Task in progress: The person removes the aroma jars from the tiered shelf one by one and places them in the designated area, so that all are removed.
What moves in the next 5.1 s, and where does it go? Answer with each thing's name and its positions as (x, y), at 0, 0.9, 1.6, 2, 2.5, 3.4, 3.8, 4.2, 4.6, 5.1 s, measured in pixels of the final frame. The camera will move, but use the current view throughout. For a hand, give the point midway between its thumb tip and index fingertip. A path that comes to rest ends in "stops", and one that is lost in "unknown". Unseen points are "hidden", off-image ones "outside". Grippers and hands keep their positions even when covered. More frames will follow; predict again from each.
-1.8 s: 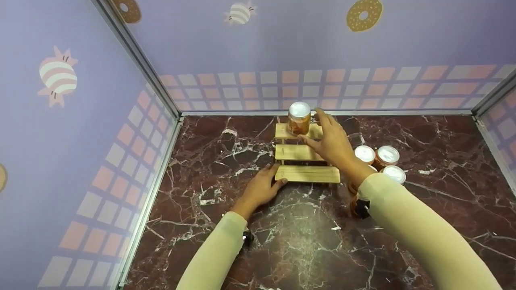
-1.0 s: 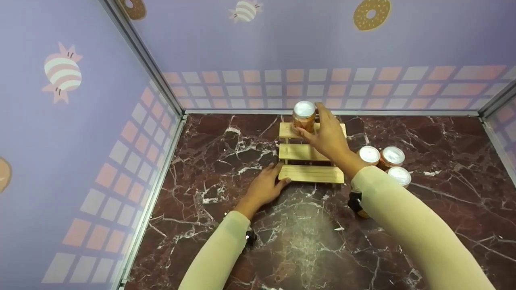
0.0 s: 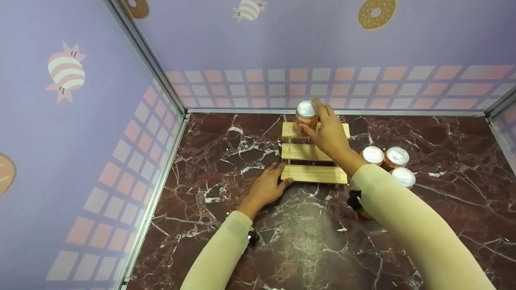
orange aroma jar with white lid: (306, 116) (311, 117) (324, 122) (337, 127) (348, 131) (369, 142) (378, 149) (388, 154) (396, 159) (404, 166)
right hand: (303, 110) (307, 112) (321, 117) (333, 122) (345, 126) (368, 137) (377, 143) (385, 149) (394, 154) (401, 160)

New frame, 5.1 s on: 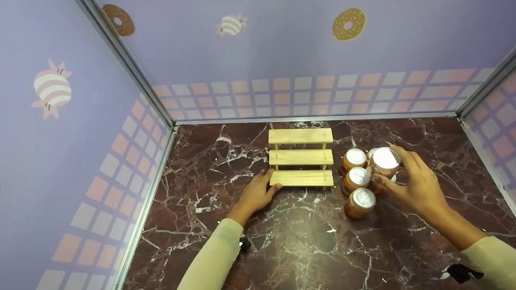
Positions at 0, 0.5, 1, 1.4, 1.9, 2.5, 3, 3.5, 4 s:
orange aroma jar with white lid: (383, 164) (390, 169) (392, 176) (393, 184) (395, 189) (392, 195) (390, 198) (388, 201) (386, 202)
right hand: (380, 159) (388, 165) (391, 172) (392, 179) (392, 185) (390, 190) (387, 193) (385, 195) (383, 197)

